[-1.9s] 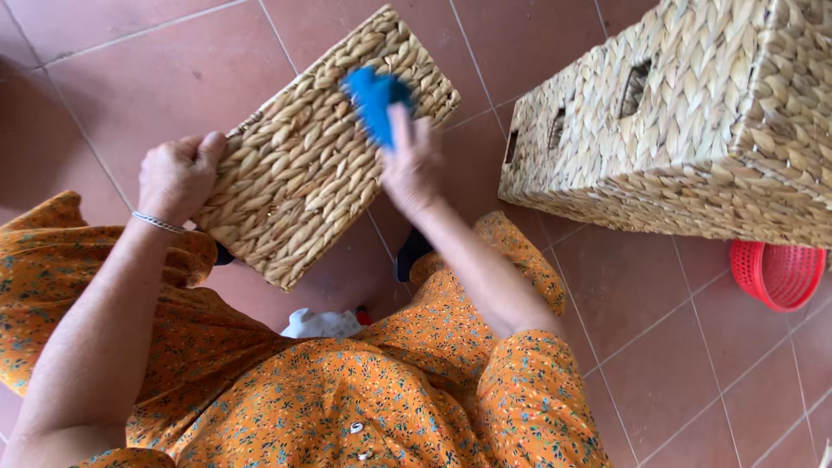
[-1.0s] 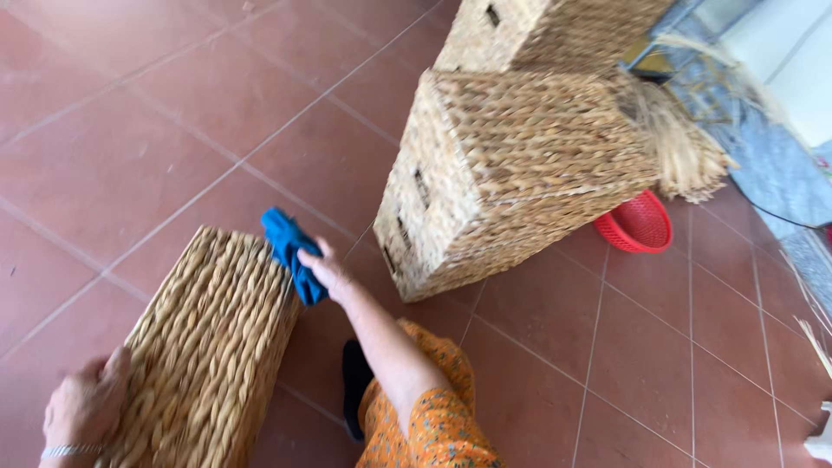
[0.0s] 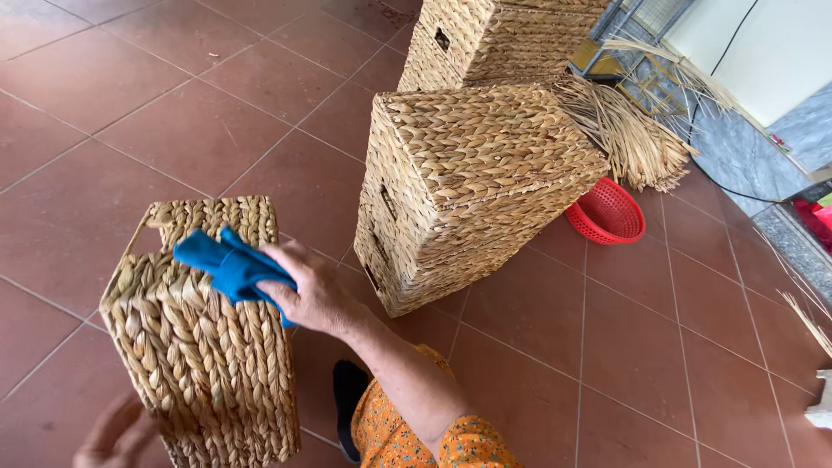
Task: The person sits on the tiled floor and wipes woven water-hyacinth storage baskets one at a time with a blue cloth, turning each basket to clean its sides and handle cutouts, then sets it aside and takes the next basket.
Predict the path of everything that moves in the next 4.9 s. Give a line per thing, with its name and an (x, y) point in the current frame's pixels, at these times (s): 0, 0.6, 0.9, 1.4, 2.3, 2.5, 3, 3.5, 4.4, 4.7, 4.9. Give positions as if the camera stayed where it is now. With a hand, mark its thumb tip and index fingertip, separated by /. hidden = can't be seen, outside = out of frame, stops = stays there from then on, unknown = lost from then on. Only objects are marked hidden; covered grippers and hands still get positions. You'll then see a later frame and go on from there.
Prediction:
blue cloth: (237, 269) (236, 323) (182, 392) (198, 279) (164, 288) outside (178, 278) (160, 436) (172, 329) (162, 396) outside
woven water-hyacinth basket: (205, 331) (222, 370) (254, 366) (239, 391) (212, 396) (203, 363) (210, 391) (207, 376) (214, 411) (213, 404) (209, 372)
left hand: (158, 395)/(141, 387) (149, 395)/(167, 399) (156, 404)/(168, 395) (140, 405)/(162, 399) (98, 467)/(126, 467) (78, 463)/(112, 449) (112, 459)/(139, 449) outside/(133, 465) outside outside (127, 462)/(168, 450)
right hand: (257, 281)/(261, 246) (262, 338)/(250, 291) (227, 441)/(198, 401) (230, 290)/(211, 269) (191, 317)/(174, 290) outside (202, 291)/(189, 262) (209, 423)/(174, 414) (209, 330)/(189, 310) (204, 412)/(168, 392) outside

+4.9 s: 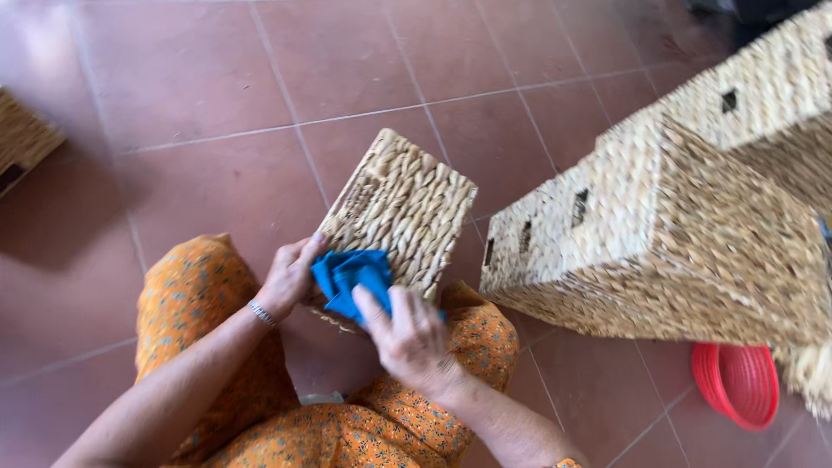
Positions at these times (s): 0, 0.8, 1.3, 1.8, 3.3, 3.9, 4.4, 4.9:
blue cloth: (355, 282) (336, 224) (343, 136) (346, 134) (370, 265) (392, 228) (447, 167) (355, 267)
woven water-hyacinth basket: (394, 224) (376, 194) (360, 203) (353, 209) (391, 224) (392, 221) (387, 231) (382, 223)
left hand: (320, 237)/(334, 250) (307, 184)/(336, 197) (298, 170)/(323, 190) (309, 181)/(325, 193) (315, 234)/(320, 250) (309, 233)/(314, 252) (313, 247)/(319, 262) (304, 241)/(314, 254)
right hand: (372, 318)/(363, 288) (359, 254)/(343, 221) (359, 174)/(350, 138) (365, 151)/(362, 119) (389, 294)/(386, 266) (401, 264)/(401, 232) (449, 166)/(463, 145) (377, 303)/(370, 273)

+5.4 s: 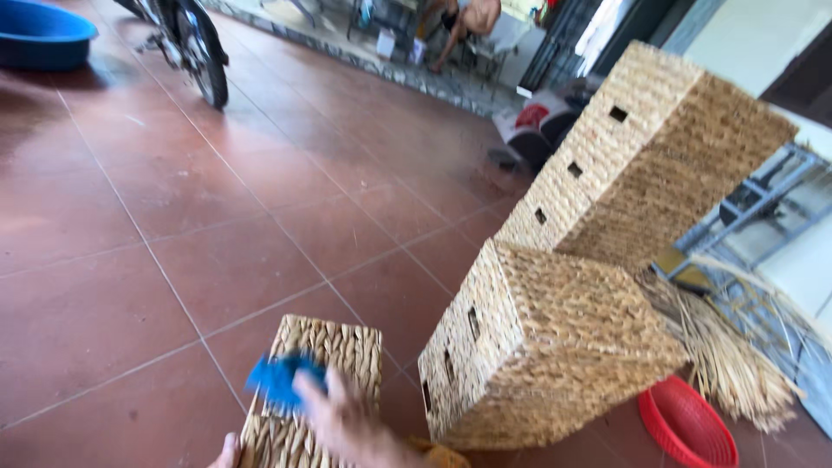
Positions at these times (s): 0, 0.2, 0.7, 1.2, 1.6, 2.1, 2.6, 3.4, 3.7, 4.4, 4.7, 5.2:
blue cloth: (286, 380) (265, 450) (277, 365) (304, 340) (260, 458) (337, 322) (298, 434) (295, 430) (323, 327) (319, 320) (261, 430) (303, 318)
woven water-hyacinth basket: (316, 396) (321, 392) (312, 417) (322, 431) (312, 418) (322, 434) (312, 426) (314, 426) (313, 435) (317, 430) (314, 415) (305, 439)
left hand: (245, 416)/(261, 412) (250, 420)/(267, 416) (218, 429)/(254, 428) (237, 446)/(266, 440) (213, 445)/(252, 445) (237, 451)/(265, 450) (244, 448)/(260, 443) (244, 454)/(259, 439) (235, 457)/(250, 447) (244, 452)/(261, 467) (224, 447)/(258, 466) (221, 455)/(247, 457)
right hand: (297, 400)/(297, 381) (282, 458)/(275, 440) (292, 391)/(293, 380) (319, 353)/(320, 334) outside/(269, 460) (344, 342)/(349, 323) (323, 452)/(317, 428) (315, 447)/(309, 418) (335, 345)/(342, 325) (327, 339)/(332, 316) outside/(275, 439) (307, 342)/(315, 321)

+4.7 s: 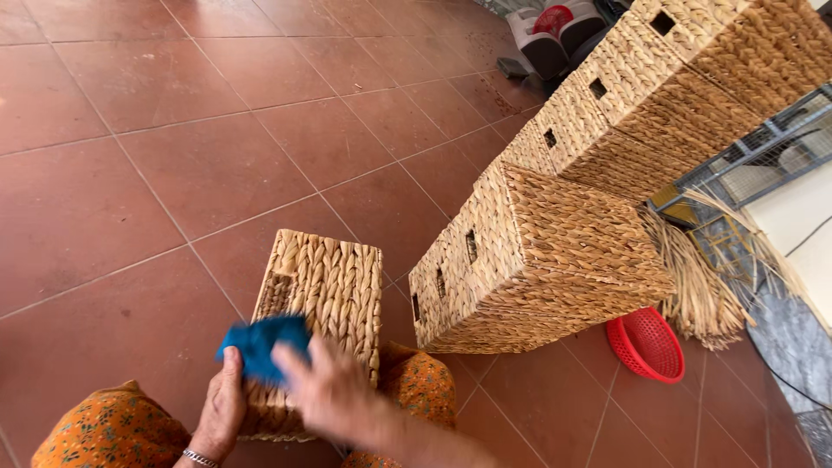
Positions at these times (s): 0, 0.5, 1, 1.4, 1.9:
blue cloth: (266, 346) (303, 234) (268, 372) (296, 236) (269, 321)
woven water-hyacinth basket: (316, 328) (308, 349) (314, 332) (310, 348) (311, 334)
right hand: (283, 382)/(282, 355) (308, 259)/(317, 238) (285, 410)/(278, 375) (305, 261)/(313, 239) (291, 335)/(287, 309)

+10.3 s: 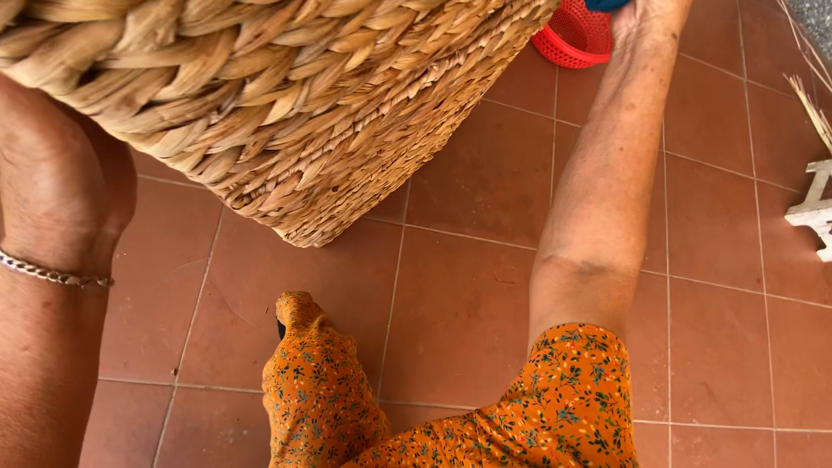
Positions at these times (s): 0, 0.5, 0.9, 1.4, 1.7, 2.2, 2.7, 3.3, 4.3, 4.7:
blue cloth: hidden hidden (506, 112) (496, 94) (482, 93) (473, 124) (311, 233) outside (93, 193) (39, 224)
left hand: (6, 70)/(54, 3) (306, 232)/(163, 146) (316, 219)/(240, 147) (285, 196)/(215, 115) (273, 174)/(203, 84) (284, 182)/(200, 101) (179, 285)/(161, 266) outside outside outside

